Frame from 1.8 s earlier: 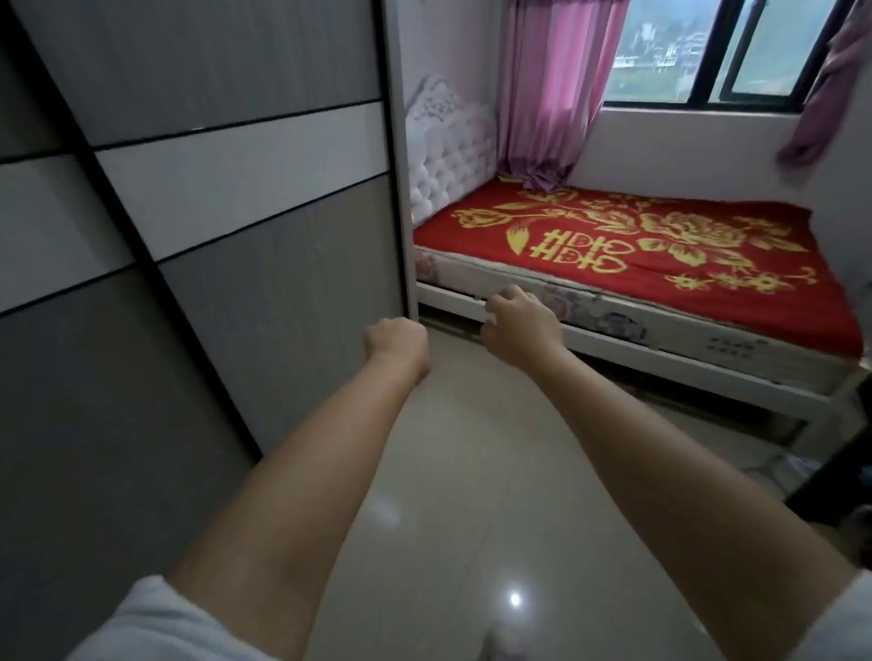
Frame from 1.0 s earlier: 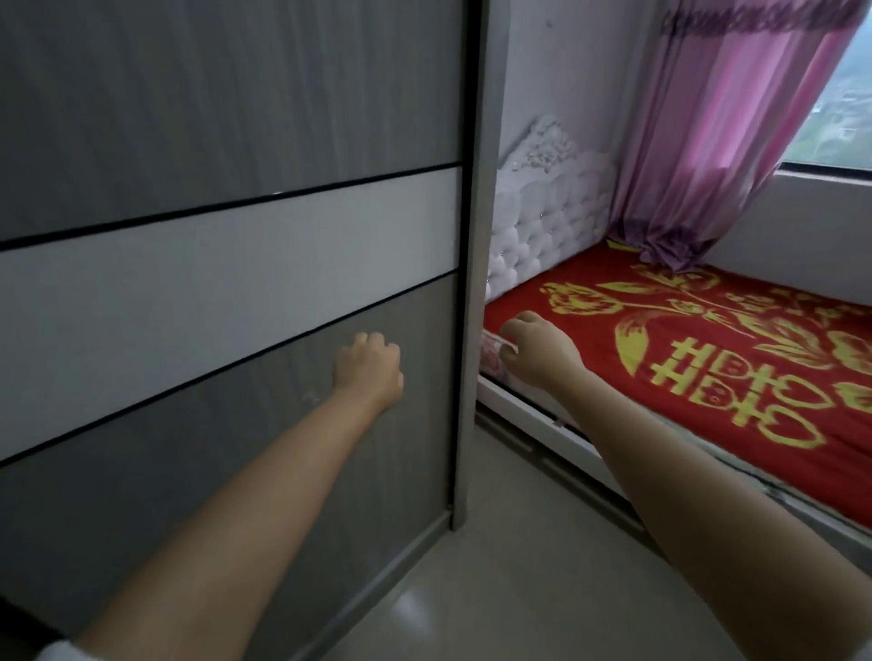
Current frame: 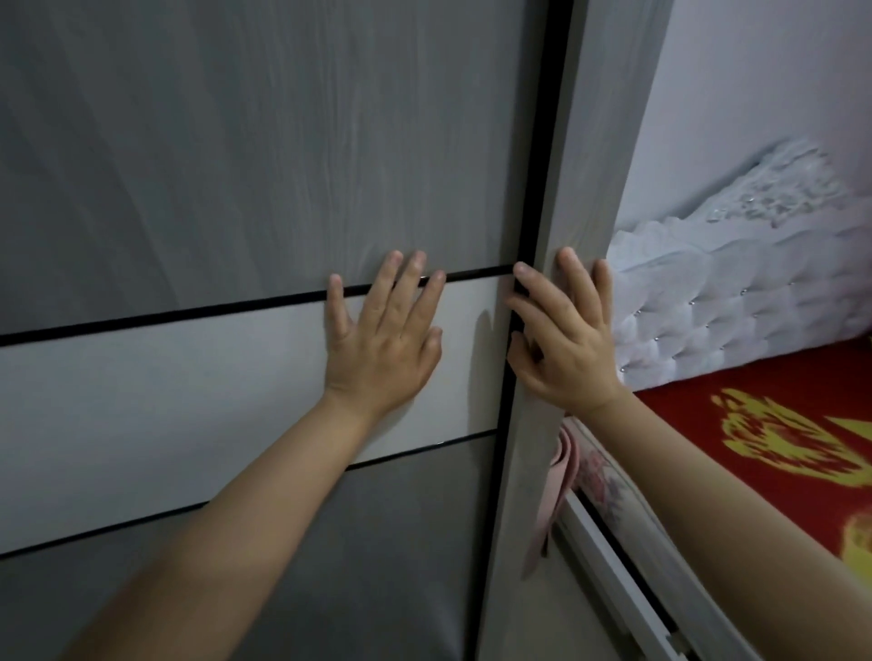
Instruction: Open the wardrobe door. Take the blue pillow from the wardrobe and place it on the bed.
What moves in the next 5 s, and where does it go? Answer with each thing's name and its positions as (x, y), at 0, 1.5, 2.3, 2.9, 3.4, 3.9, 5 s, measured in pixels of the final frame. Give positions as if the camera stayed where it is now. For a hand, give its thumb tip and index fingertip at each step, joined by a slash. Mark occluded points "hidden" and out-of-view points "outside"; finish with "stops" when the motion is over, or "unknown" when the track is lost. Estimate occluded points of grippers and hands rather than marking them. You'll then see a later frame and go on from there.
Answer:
gray sliding wardrobe door with white band: (259, 395) outside outside outside outside outside outside
left hand: (428, 313)/(432, 256) outside outside outside unknown
right hand: (520, 320)/(511, 290) outside outside outside outside outside (361, 534)/(380, 516)

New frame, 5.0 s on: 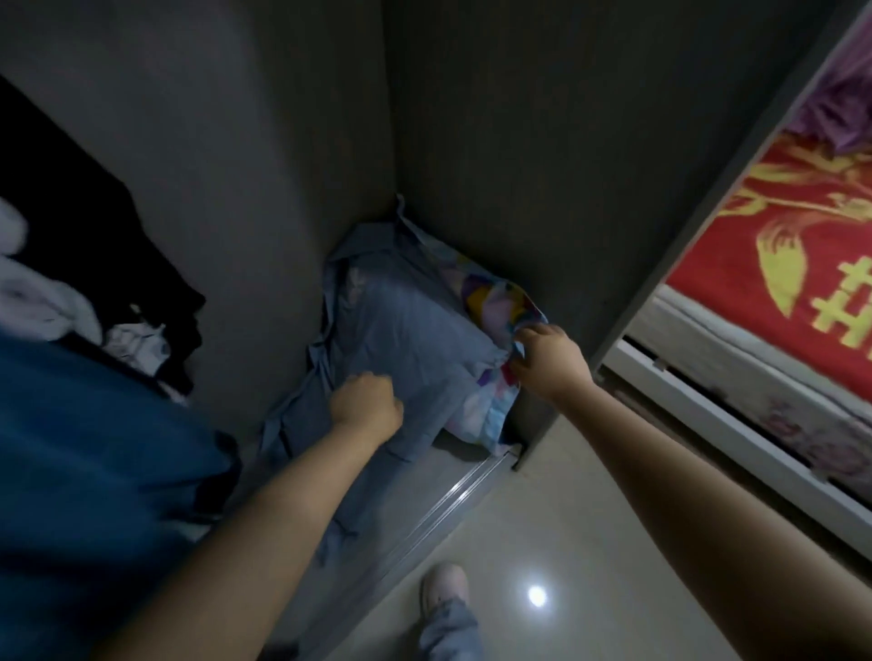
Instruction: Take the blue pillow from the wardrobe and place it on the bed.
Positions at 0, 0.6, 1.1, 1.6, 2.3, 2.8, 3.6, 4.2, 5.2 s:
blue pillow: (388, 348) (388, 348) (392, 366) (382, 370) (307, 508) outside outside outside outside
colorful feather-print pillow: (490, 327) (490, 327) (490, 327) (473, 360) (409, 454) outside outside outside hidden
left hand: (388, 391)/(378, 393) (396, 364)/(389, 372) (439, 339)/(405, 339) (402, 339)/(396, 357) (276, 496)/(260, 550) outside outside outside outside
right hand: (511, 355)/(511, 334) (476, 367)/(476, 354) (476, 404)/(473, 399) (488, 367)/(486, 334) (341, 390)/(302, 352) outside outside outside outside

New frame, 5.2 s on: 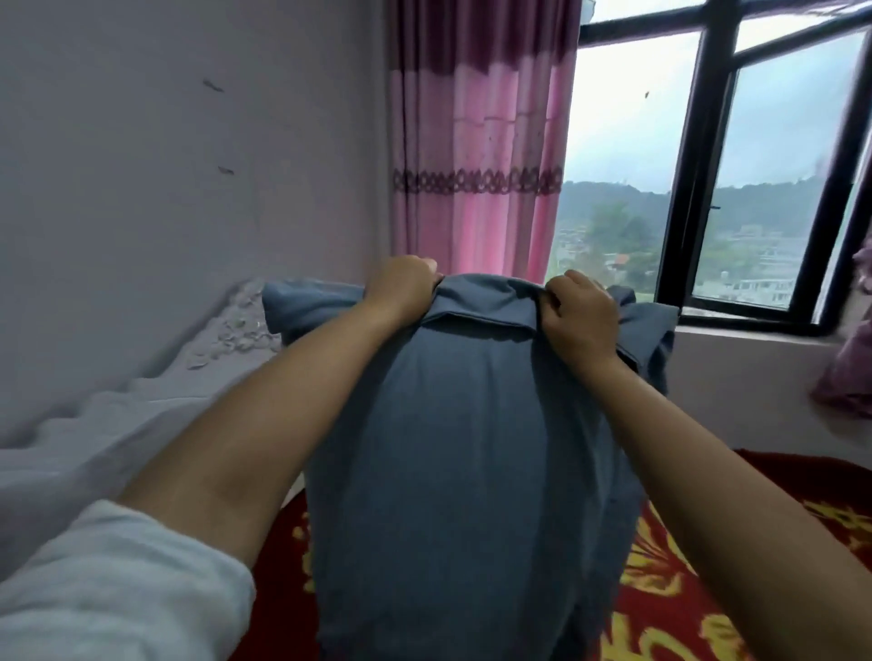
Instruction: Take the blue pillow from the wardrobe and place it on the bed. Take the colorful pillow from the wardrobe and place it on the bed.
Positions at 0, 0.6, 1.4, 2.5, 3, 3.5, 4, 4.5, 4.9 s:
blue pillow: (470, 491) (376, 617) outside (363, 592) (403, 444) stops
left hand: (436, 266)/(416, 277) (336, 522)/(316, 533) (343, 621)/(313, 628) (315, 473)/(314, 476) (351, 412)/(358, 410) (330, 496)/(333, 494) (296, 520)/(297, 523) (142, 660)/(148, 653) outside
right hand: (554, 289)/(557, 301) (398, 544)/(408, 558) (427, 650)/(460, 660) (409, 504)/(400, 521) (399, 430)/(403, 419) (383, 522)/(379, 521) (351, 492)/(345, 488) (225, 580)/(217, 572) outside

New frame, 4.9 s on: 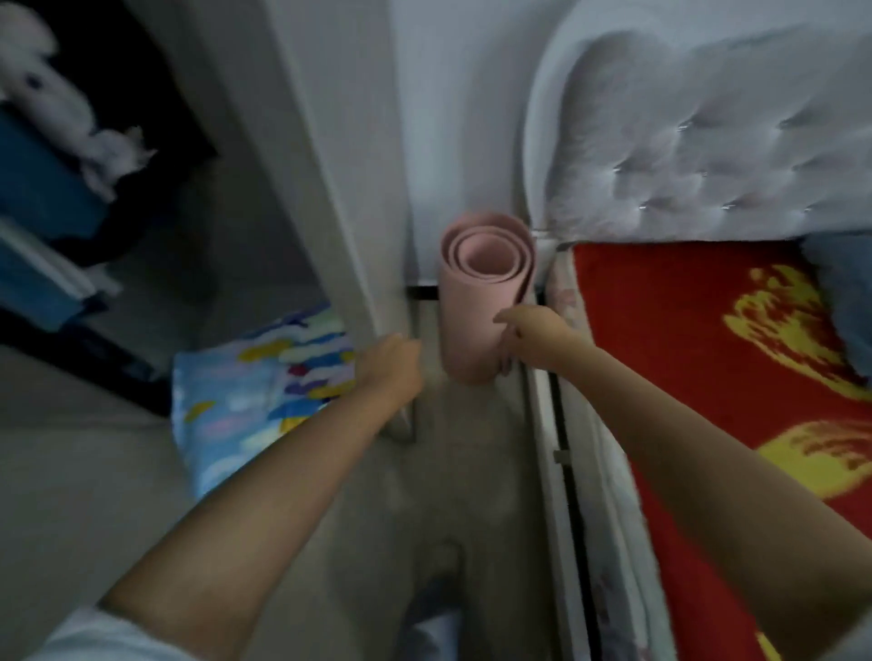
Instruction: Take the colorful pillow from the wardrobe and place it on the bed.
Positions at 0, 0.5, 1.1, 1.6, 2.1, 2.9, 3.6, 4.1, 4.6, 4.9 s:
colorful feather-print pillow: (266, 388) (266, 388) (266, 388) (266, 388) (288, 385) (229, 361) (125, 425) (110, 597) outside (664, 611)
left hand: (409, 360)/(411, 357) (92, 575)/(99, 554) (9, 487)/(24, 478) (121, 422)/(120, 425) (183, 429)/(176, 440) (139, 384)/(128, 393) (18, 375)/(31, 373) outside outside (848, 520)/(792, 494)
right hand: (504, 333)/(494, 320) (238, 494)/(235, 477) (128, 490)/(134, 484) (187, 432)/(194, 444) (203, 456)/(215, 469) (144, 437)/(163, 429) (34, 432)/(53, 440) outside outside outside

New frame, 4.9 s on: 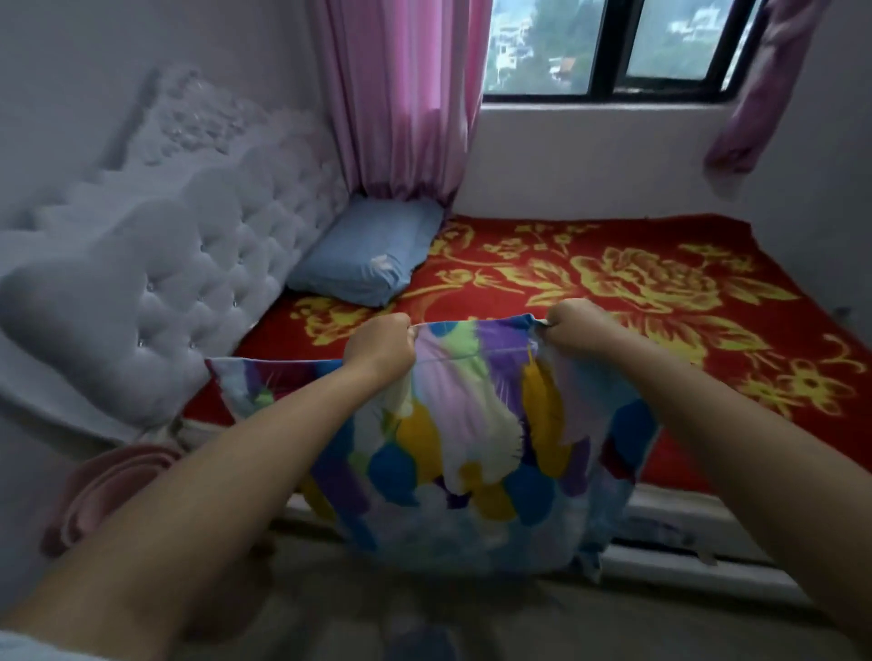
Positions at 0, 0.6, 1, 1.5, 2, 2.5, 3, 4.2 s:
colorful feather-print pillow: (463, 443) (360, 141) (313, 274) (328, 340) (338, 365) (304, 374) (313, 385) (324, 378)
left hand: (410, 323)/(399, 339) outside (221, 247)/(222, 254) (258, 328)/(257, 335) (256, 358)/(247, 362) (199, 349)/(200, 353) (231, 360)/(219, 364) (285, 352)/(279, 339)
right hand: (538, 323)/(555, 340) outside (323, 254)/(323, 248) (331, 334)/(336, 332) (349, 363)/(360, 373) (321, 358)/(330, 368) (329, 363)/(347, 370) (346, 349)/(354, 348)

